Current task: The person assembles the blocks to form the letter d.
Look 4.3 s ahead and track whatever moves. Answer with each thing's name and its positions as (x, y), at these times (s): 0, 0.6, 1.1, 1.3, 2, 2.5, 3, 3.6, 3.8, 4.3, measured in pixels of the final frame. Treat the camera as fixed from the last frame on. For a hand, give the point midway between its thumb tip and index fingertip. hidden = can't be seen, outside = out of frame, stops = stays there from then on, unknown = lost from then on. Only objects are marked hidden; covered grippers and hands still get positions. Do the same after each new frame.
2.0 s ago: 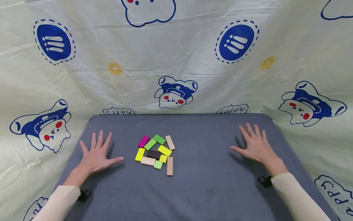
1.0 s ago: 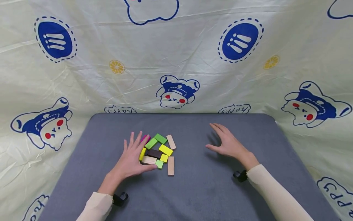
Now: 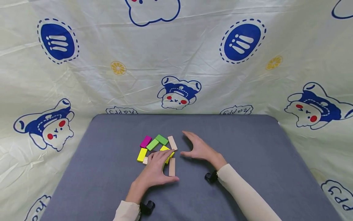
plain wooden block: (172, 167) (172, 167) (172, 168) (173, 168) (176, 169) (183, 172) (191, 174) (200, 174) (201, 171) (202, 171)
plain wooden block: (172, 143) (172, 143) (173, 144) (174, 145) (182, 146) (190, 149) (198, 147) (205, 145) (208, 144) (211, 143)
left hand: (183, 162) (183, 165) (180, 166) (181, 167) (185, 168) (192, 171) (198, 173) (207, 173) (208, 170) (210, 170)
right hand: (188, 141) (181, 142) (179, 142) (180, 143) (187, 144) (195, 147) (204, 146) (210, 144) (213, 143) (216, 143)

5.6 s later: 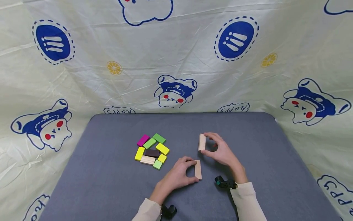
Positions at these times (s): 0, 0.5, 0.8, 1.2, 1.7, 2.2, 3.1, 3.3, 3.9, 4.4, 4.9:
plain wooden block: (202, 142) (199, 147) (197, 150) (197, 151) stops
left hand: (204, 170) (204, 170) (204, 170) (204, 170) (204, 170) (204, 169) (180, 150) (174, 149) (161, 143) (163, 137) (165, 137)
right hand: (208, 142) (204, 146) (203, 148) (202, 149) unknown

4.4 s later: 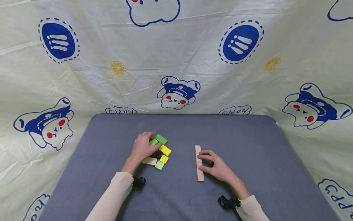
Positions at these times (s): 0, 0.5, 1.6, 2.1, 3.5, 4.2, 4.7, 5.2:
green block: (161, 139) (162, 139) (163, 139) (166, 139) (187, 140) (192, 139) stops
left hand: (166, 138) (167, 138) (170, 139) (172, 138) (193, 139) (198, 138) stops

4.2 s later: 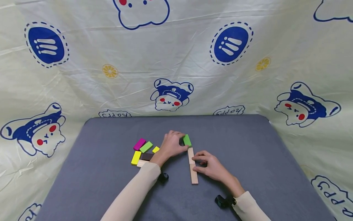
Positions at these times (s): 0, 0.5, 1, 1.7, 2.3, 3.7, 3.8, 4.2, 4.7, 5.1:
left hand: (193, 140) (194, 140) (195, 141) (195, 141) (194, 140) (150, 138) (149, 138) (145, 143) stops

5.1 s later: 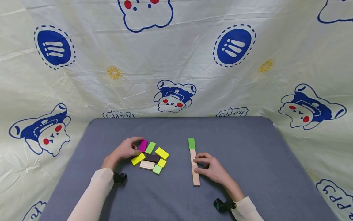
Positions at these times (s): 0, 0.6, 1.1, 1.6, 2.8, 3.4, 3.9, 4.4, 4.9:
magenta block: (143, 145) (143, 141) (151, 135) (162, 133) (184, 130) (189, 130) (190, 132) stops
left hand: (149, 145) (150, 140) (158, 135) (169, 133) (190, 129) (195, 129) (196, 130) (198, 131) (197, 133)

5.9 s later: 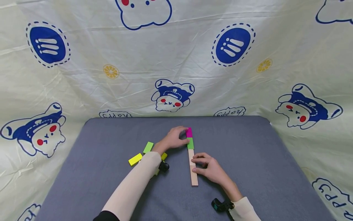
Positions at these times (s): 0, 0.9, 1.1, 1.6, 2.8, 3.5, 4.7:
light green rectangular block: (148, 147) (148, 147) (148, 147) (146, 145) (157, 140) (171, 142) (180, 149)
left hand: (194, 134) (163, 139) (157, 142) (152, 142) (164, 140) (178, 142) (188, 148)

